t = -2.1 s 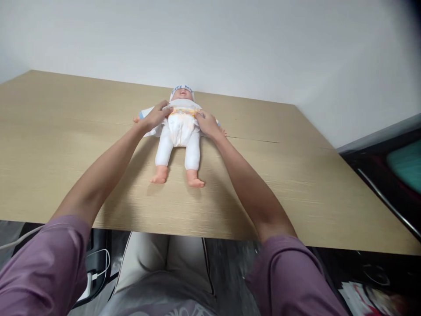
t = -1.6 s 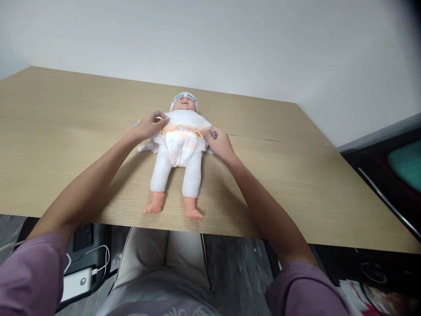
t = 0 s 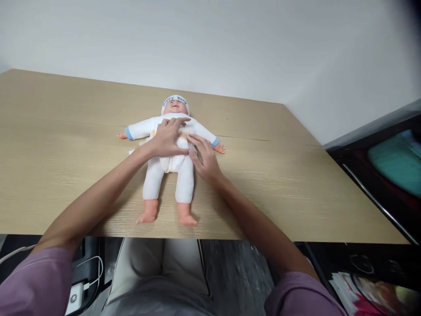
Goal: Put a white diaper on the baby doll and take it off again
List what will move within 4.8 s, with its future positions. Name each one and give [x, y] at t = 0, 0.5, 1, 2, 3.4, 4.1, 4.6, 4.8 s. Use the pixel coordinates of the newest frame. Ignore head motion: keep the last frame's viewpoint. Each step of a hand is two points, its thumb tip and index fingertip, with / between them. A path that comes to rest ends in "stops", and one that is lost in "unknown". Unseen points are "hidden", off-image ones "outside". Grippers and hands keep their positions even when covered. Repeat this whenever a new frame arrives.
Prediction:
left hand: [191, 151]/[191, 123] [144, 146]/[137, 148] [145, 138]/[134, 147] [154, 122]/[150, 129] [167, 165]/[160, 160] [168, 160]/[166, 161] [167, 159]/[166, 156] [165, 156]/[165, 155]
right hand: [191, 150]/[185, 137] [190, 151]/[182, 136] [150, 144]/[148, 128] [176, 132]/[162, 124] [175, 167]/[181, 162] [179, 162]/[186, 161] [177, 162]/[181, 167] [179, 162]/[185, 167]

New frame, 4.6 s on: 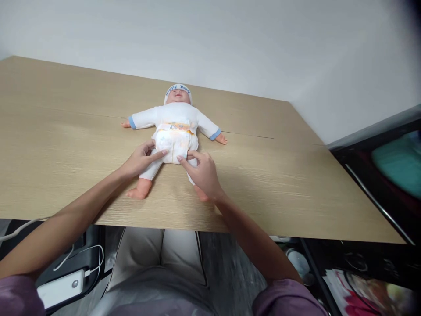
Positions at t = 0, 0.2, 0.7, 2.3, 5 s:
baby doll in white outfit: [175, 132] [175, 132] [175, 132] [170, 314] outside
white diaper with orange band: [176, 143] [175, 143] [174, 142] outside outside
left hand: [169, 151]/[168, 149] [167, 148]/[167, 148] [164, 150]/[162, 149] outside/[121, 307] [213, 302]/[205, 293]
right hand: [179, 155]/[183, 160] [181, 154]/[186, 160] [189, 159]/[189, 157] [188, 262]/[180, 251] outside

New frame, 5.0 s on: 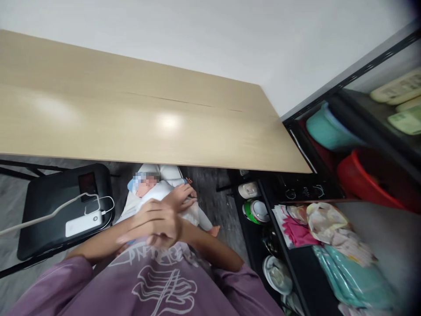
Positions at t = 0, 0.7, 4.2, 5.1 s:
baby doll in white outfit: [166, 204] [170, 210] [167, 213] [159, 220]
white diaper with orange band: [187, 210] [185, 210] [183, 184] [182, 164]
left hand: [194, 203]/[190, 204] [178, 205]/[178, 204] [189, 232]/[190, 218] [130, 228]/[128, 219]
right hand: [144, 231]/[139, 232] [188, 188]/[186, 192] [195, 166]/[190, 166] [160, 184]/[158, 181]

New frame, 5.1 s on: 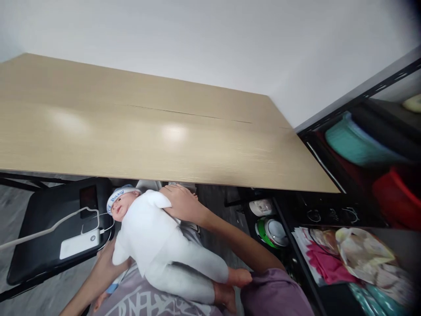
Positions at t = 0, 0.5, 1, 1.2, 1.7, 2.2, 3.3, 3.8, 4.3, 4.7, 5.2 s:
baby doll in white outfit: [161, 248] [182, 216] [176, 168] [175, 153] [174, 118] [176, 113] [174, 104] stops
white diaper with orange band: [187, 188] [187, 188] [187, 188] [187, 188] hidden hidden [182, 206] [182, 228] [174, 189] [172, 180] [173, 172]
left hand: [128, 255]/[127, 242] [142, 200]/[139, 187] [151, 150]/[139, 144] [154, 135]/[142, 131] [156, 106]/[145, 103] [148, 105]/[140, 101] [183, 197]/[176, 204] [169, 245]/[169, 224] [166, 198]/[159, 198] [154, 197]/[158, 191] [173, 145]/[189, 146]
right hand: [163, 204]/[161, 200] [211, 185]/[208, 177] [205, 156]/[207, 150] [200, 141]/[203, 137] [193, 113]/[197, 110] [200, 114]/[203, 106] [187, 198]/[186, 199] [193, 249]/[194, 226] [185, 195]/[195, 182] [165, 168]/[166, 154] [167, 169]/[166, 155]

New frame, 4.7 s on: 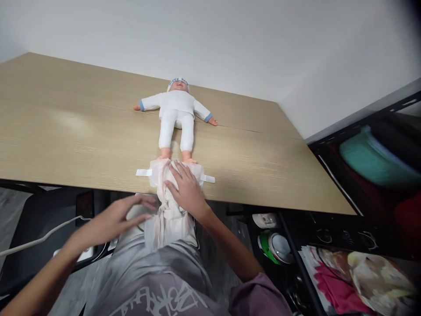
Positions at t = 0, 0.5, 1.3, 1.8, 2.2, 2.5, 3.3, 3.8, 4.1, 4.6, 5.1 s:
baby doll in white outfit: [177, 111] [177, 111] [183, 99] [179, 104] [177, 108] [175, 112] [177, 112] [177, 112] [176, 114] [174, 130] [174, 130]
white diaper with orange band: [172, 198] [174, 189] [173, 146] [174, 142] [175, 137] [175, 137] [174, 133] [178, 110] [178, 112] [176, 128] [178, 130]
left hand: [152, 216]/[156, 208] [175, 154]/[192, 156] [196, 104]/[203, 90] unknown
right hand: [166, 181]/[168, 165] [167, 182]/[167, 166] [166, 128]/[167, 119] unknown

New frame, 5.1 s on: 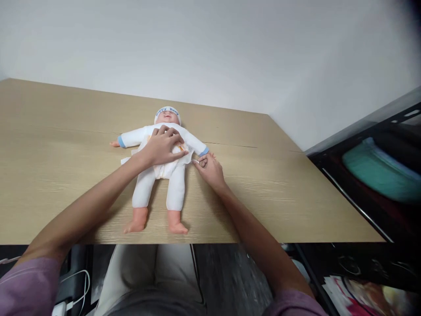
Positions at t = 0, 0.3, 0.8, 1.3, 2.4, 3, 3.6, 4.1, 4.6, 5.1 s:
white diaper with orange band: [166, 160] [167, 159] [163, 160] [161, 157] [146, 160] [154, 160] [153, 161] [152, 162] [147, 164] [145, 163]
left hand: [188, 153]/[183, 145] [185, 159]/[183, 143] [182, 159]/[183, 143] [155, 144]/[147, 146] [134, 154]/[125, 158] [149, 140]/[146, 142] [153, 149]/[145, 141] [151, 143]/[145, 150] [132, 149]/[130, 158] [136, 148]/[134, 156]
right hand: [194, 161]/[200, 162] [196, 157]/[201, 165] [176, 143]/[181, 150] [181, 161]/[178, 145] [142, 153]/[141, 142] [151, 142]/[145, 136] [150, 141]/[142, 130] [150, 138]/[144, 129] [147, 154]/[144, 152] [140, 150]/[144, 137]

